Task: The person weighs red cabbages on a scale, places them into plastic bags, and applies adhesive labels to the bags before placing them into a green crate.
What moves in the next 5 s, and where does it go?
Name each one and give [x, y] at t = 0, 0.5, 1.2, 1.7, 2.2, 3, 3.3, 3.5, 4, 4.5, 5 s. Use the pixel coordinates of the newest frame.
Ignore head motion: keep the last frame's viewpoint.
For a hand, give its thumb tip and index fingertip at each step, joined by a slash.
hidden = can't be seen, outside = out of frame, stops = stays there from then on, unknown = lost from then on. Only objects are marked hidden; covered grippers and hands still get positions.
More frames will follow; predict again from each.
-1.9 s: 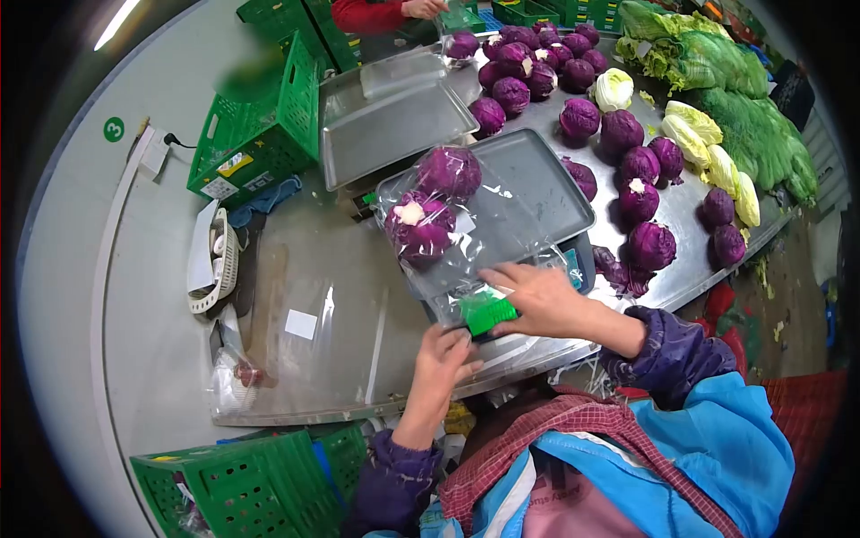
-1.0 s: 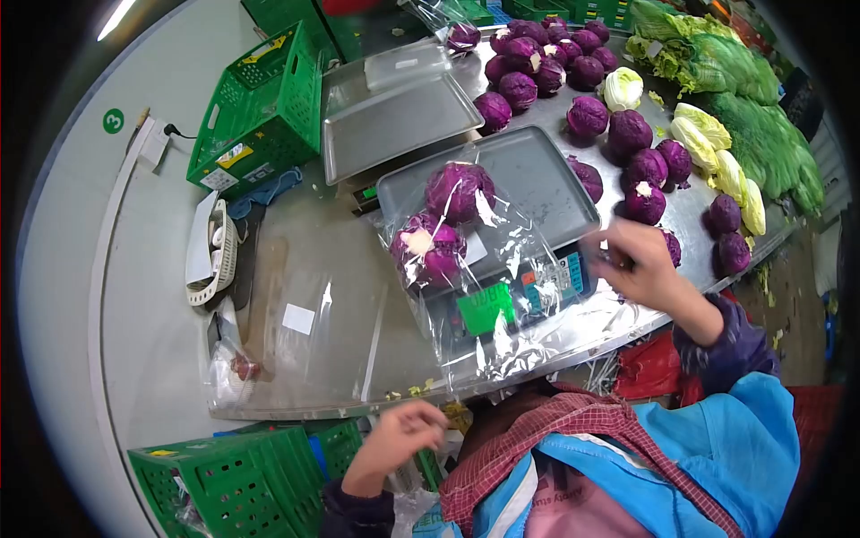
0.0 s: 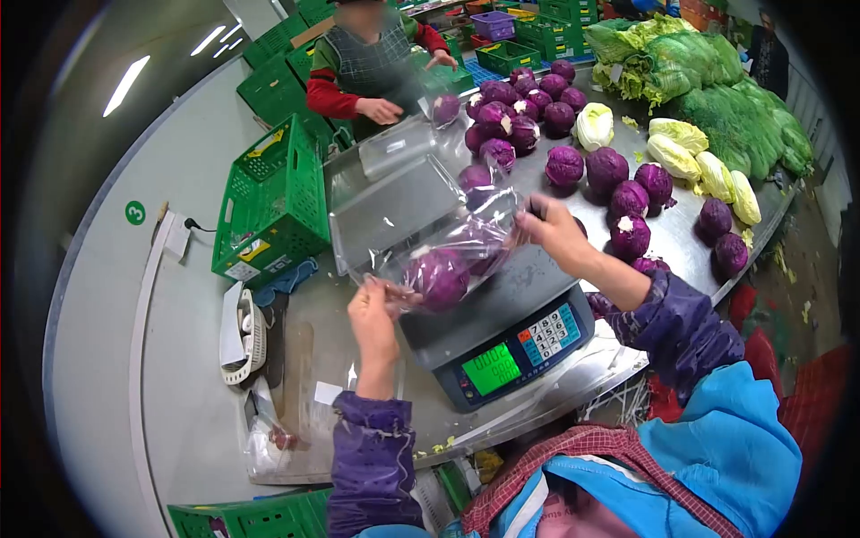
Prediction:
clear bag of two red cabbages: [454, 262] [461, 286] [467, 281] [307, 274] [313, 259] [316, 279] stops
red cabbage: [564, 165] [564, 165] [564, 165] [564, 165] [555, 164] [480, 258] [487, 272] [487, 272] [489, 256] [506, 286] [473, 290]
clear plastic bag with label: [343, 390] [343, 390] [343, 390] hidden hidden [340, 396] [346, 394] [348, 397] [326, 282] [460, 261] [472, 285]
white adhesive backing strip: hidden hidden hidden hidden hidden [395, 410] [395, 410] [395, 410] [354, 293] [463, 294] [558, 294]
left hand: [369, 277]/[393, 292] [406, 318]/[421, 329] [447, 311]/[435, 271] [314, 301]/[310, 295] [323, 284]/[305, 282] [381, 429]/[369, 421] [378, 419]/[368, 413] [354, 411]/[350, 409] [274, 281]/[274, 273] [464, 256]/[468, 255] [508, 341]/[503, 310]
right hand: [516, 216]/[515, 221] [478, 232]/[486, 201] [480, 230]/[473, 234] [457, 186]/[462, 165] [563, 179]/[552, 145] [499, 282]/[502, 220] [516, 257]/[527, 200] [525, 272]/[534, 210] [498, 268]/[501, 223] [536, 278]/[521, 259] [505, 279]/[510, 248]

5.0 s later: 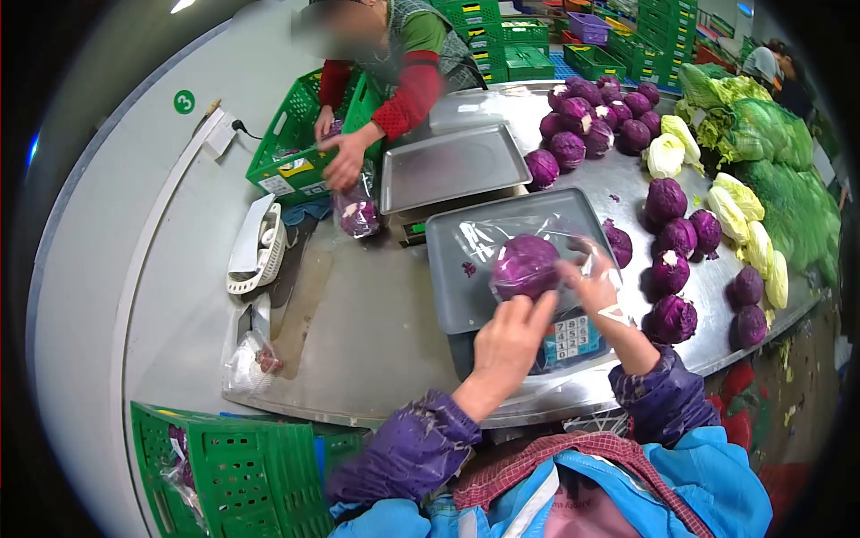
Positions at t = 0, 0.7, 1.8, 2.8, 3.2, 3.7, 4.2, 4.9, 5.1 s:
red cabbage: [527, 268] [515, 271] [515, 271] [511, 242] [518, 278] [520, 271] [517, 269] [520, 253] [498, 241]
clear plastic bag with label: [527, 262] [529, 296] [522, 304] [507, 236] [522, 282] [528, 276] [524, 277] [524, 258] [501, 247]
white adhesive backing strip: [607, 299] [498, 397] [675, 386] hidden hidden hidden hidden hidden hidden
left hand: [543, 329]/[552, 297] [501, 398]/[507, 388] [428, 347]/[426, 328] [427, 234]/[436, 240] [454, 252]/[459, 255] [464, 269]/[461, 273] [486, 259]/[477, 243] [513, 305]/[511, 247] [480, 251]/[481, 236]
right hand: [559, 267]/[569, 240] [520, 385]/[520, 370] [665, 382]/[667, 354] [599, 221]/[597, 224] [596, 279]/[598, 281] [595, 282]/[598, 286] [585, 291]/[589, 292] [531, 282]/[519, 243] [545, 217]/[515, 224]

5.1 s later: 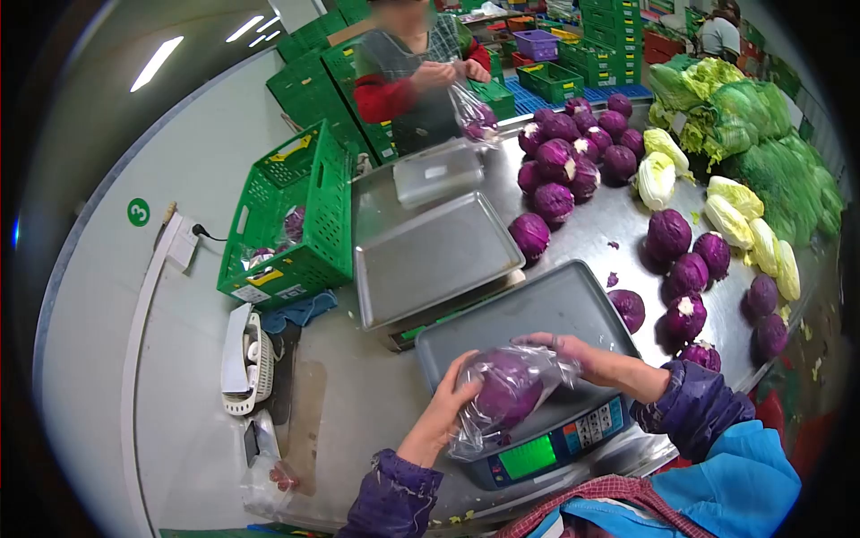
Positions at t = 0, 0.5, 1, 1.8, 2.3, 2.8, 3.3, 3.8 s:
red cabbage: [504, 387] [448, 235] [447, 212] stops
clear plastic bag with label: [508, 390] [450, 231] [448, 211] stops
left hand: [483, 384]/[480, 355] [405, 255]/[415, 255] [378, 461]/[377, 451] outside unknown
right hand: [555, 341]/[517, 338] [480, 221]/[483, 231] [527, 277]/[521, 275] outside unknown

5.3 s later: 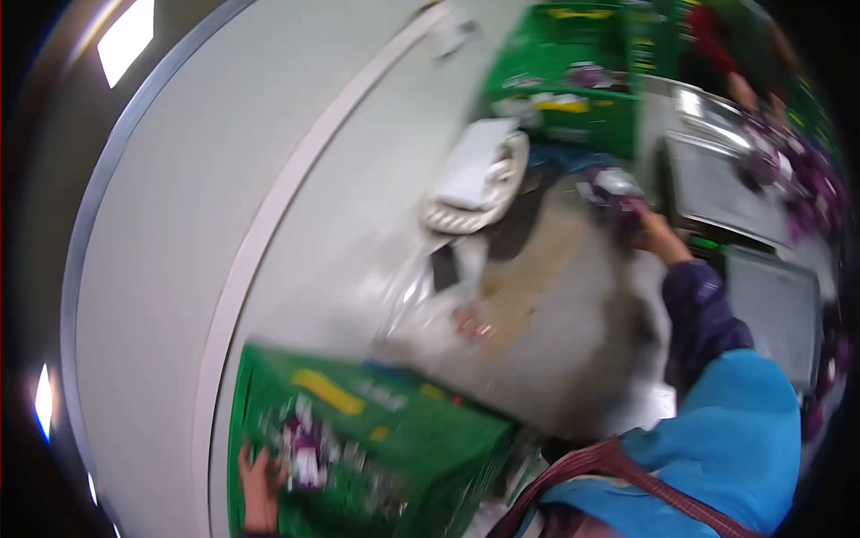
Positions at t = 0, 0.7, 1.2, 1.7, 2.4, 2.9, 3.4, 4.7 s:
labelled bag of red cabbages: hidden [310, 449] [309, 456] [174, 455] [203, 94] [491, 152] [573, 227] [573, 227]
labelled bag of red cabbages: [323, 422] [323, 422] [323, 422] [323, 422] hidden hidden hidden [343, 413]
left hand: [263, 452]/[251, 442] [301, 476]/[311, 465] [282, 474]/[299, 460] [161, 490]/[172, 465] [153, 138]/[222, 89] [466, 141]/[485, 141] [559, 197]/[544, 192] [295, 413]/[315, 414]
right hand: [631, 208]/[631, 212] [424, 375]/[422, 348] [431, 401]/[429, 379] [463, 382]/[458, 365] [634, 338]/[619, 327] [637, 332]/[628, 323] [632, 330]/[628, 319] [484, 420]/[483, 400]

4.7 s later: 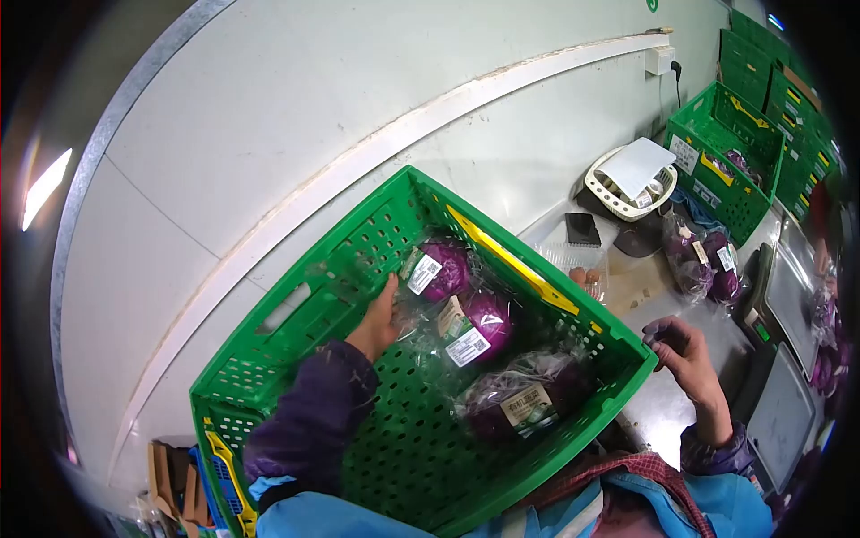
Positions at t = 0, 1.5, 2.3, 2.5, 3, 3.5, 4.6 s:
labelled bag of red cabbages: [453, 301] [629, 98] [690, 200] [683, 209] [691, 211] stops
labelled bag of red cabbages: [524, 401] [524, 401] [524, 401] [524, 401] [524, 401] [546, 388] [690, 155]
left hand: [397, 275]/[401, 291] outside [686, 158]/[678, 156] [681, 172]/[664, 168] [629, 104]/[612, 89] [530, 418]/[529, 343] [691, 126]/[676, 137]
right hand: [652, 347]/[649, 333] [692, 379]/[690, 364] [685, 413]/[677, 403] [689, 406]/[680, 400] [661, 419]/[659, 409] [620, 422]/[618, 408] [653, 415]/[649, 406]

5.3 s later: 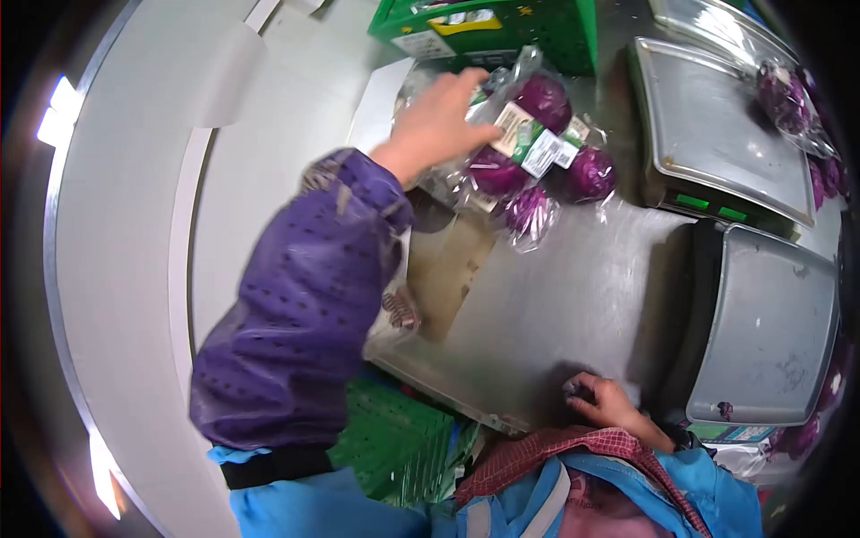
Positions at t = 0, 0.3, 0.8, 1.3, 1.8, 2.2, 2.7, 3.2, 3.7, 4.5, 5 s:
loose red cabbage leaves: [777, 448] [777, 448] [777, 448] [777, 448] [782, 436] [766, 451] [745, 518] hidden hidden hidden hidden
left hand: [497, 134]/[474, 76] [345, 201]/[331, 162] [430, 380]/[444, 309] [683, 516]/[724, 493] [696, 486]/[709, 467] [709, 475]/[714, 460] [707, 471]/[709, 458] [703, 468]/[707, 455] [700, 462]/[704, 450] [702, 457]/[702, 442] [715, 482]/[725, 465]
right hand: [571, 403]/[571, 388] [554, 424]/[554, 407] [556, 488]/[565, 467] outside/[630, 531] [745, 462]/[782, 432] [750, 466]/[760, 455] [744, 520]/[747, 509] unknown

